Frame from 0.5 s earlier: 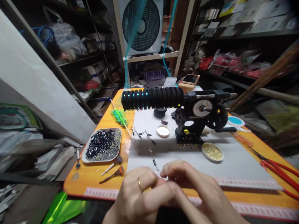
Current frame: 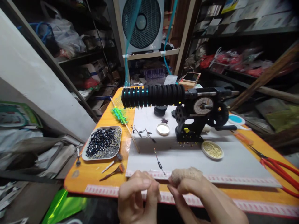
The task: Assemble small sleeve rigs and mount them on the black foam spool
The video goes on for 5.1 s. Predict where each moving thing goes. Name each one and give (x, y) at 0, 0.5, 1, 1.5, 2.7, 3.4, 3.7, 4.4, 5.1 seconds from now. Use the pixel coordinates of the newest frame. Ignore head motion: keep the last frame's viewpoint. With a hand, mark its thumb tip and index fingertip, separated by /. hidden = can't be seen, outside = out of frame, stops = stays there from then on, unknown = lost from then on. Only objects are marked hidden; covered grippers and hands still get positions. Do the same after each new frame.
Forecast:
fishing line rig with black sleeve: (159, 165) (158, 167) (153, 164) (147, 164) (150, 162) (150, 159) (143, 156) (150, 162) (148, 158)
left hand: (153, 183)/(148, 186) (173, 186)/(178, 171) (164, 182)/(171, 185) (153, 180)/(156, 185) (162, 179)/(165, 182) (161, 173)/(158, 181) (155, 174)/(162, 175) (153, 168)/(150, 172) (155, 176)/(152, 176)
right hand: (177, 190)/(175, 194) (188, 185)/(191, 192) (176, 175)/(181, 174) unknown

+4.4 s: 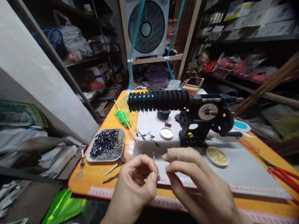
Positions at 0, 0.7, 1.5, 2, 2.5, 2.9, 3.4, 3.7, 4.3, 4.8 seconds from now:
fishing line rig with black sleeve: (156, 166) (153, 162) (152, 167) (153, 168) (156, 171) (153, 171) (154, 170) (153, 169) (153, 163) (147, 160)
left hand: (159, 173)/(156, 176) (160, 180)/(158, 180) (155, 179)/(159, 183) (156, 185)/(166, 186) (164, 189)/(165, 192) (163, 188)/(162, 191) (163, 187)/(163, 187) (158, 182)/(161, 181) (149, 176)/(155, 177) (131, 175)/(135, 176)
right hand: (173, 174)/(165, 174) (166, 177)/(165, 181) (173, 177)/(172, 182) (173, 180)/(172, 188) (171, 183)/(166, 190) (173, 190)/(167, 187) (174, 189)/(167, 189) (171, 184)/(165, 185) (169, 178)/(166, 183) (148, 174)/(146, 180)

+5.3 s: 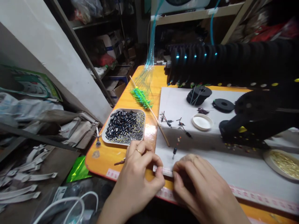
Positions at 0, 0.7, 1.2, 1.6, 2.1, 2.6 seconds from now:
fishing line rig with black sleeve: (175, 151) (182, 153) (184, 154) (187, 156) (184, 154) (202, 175)
left hand: (156, 167)/(161, 170) (154, 165)/(160, 169) (153, 165)/(160, 168) (153, 165)/(160, 169) (153, 165)/(160, 168) (184, 219)/outside
right hand: (176, 172)/(176, 176) (186, 175)/(186, 179) (190, 178)/(190, 181) (192, 178)/(190, 181) (191, 178)/(190, 182) (224, 207)/(219, 215)

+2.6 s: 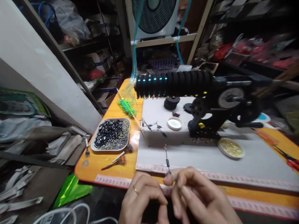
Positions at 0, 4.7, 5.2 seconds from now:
fishing line rig with black sleeve: (168, 163) (173, 175) (167, 175)
left hand: (156, 199)/(164, 207) (182, 200)/(197, 207) (170, 194)/(173, 190)
right hand: (178, 181)/(177, 189) (229, 181)/(213, 162) (165, 149)/(159, 161)

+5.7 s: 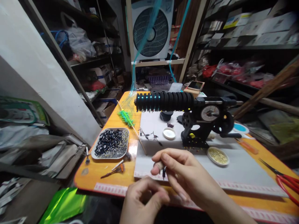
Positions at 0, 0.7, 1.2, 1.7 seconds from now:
fishing line rig with black sleeve: (164, 173) (156, 154) (155, 148) (158, 152)
left hand: (167, 191)/(167, 199) (149, 135)/(148, 125) (149, 124)/(152, 128) (149, 143)/(156, 156)
right hand: (160, 154)/(154, 163) (159, 155)/(155, 154) (165, 154)/(162, 152) (170, 146)/(164, 139)

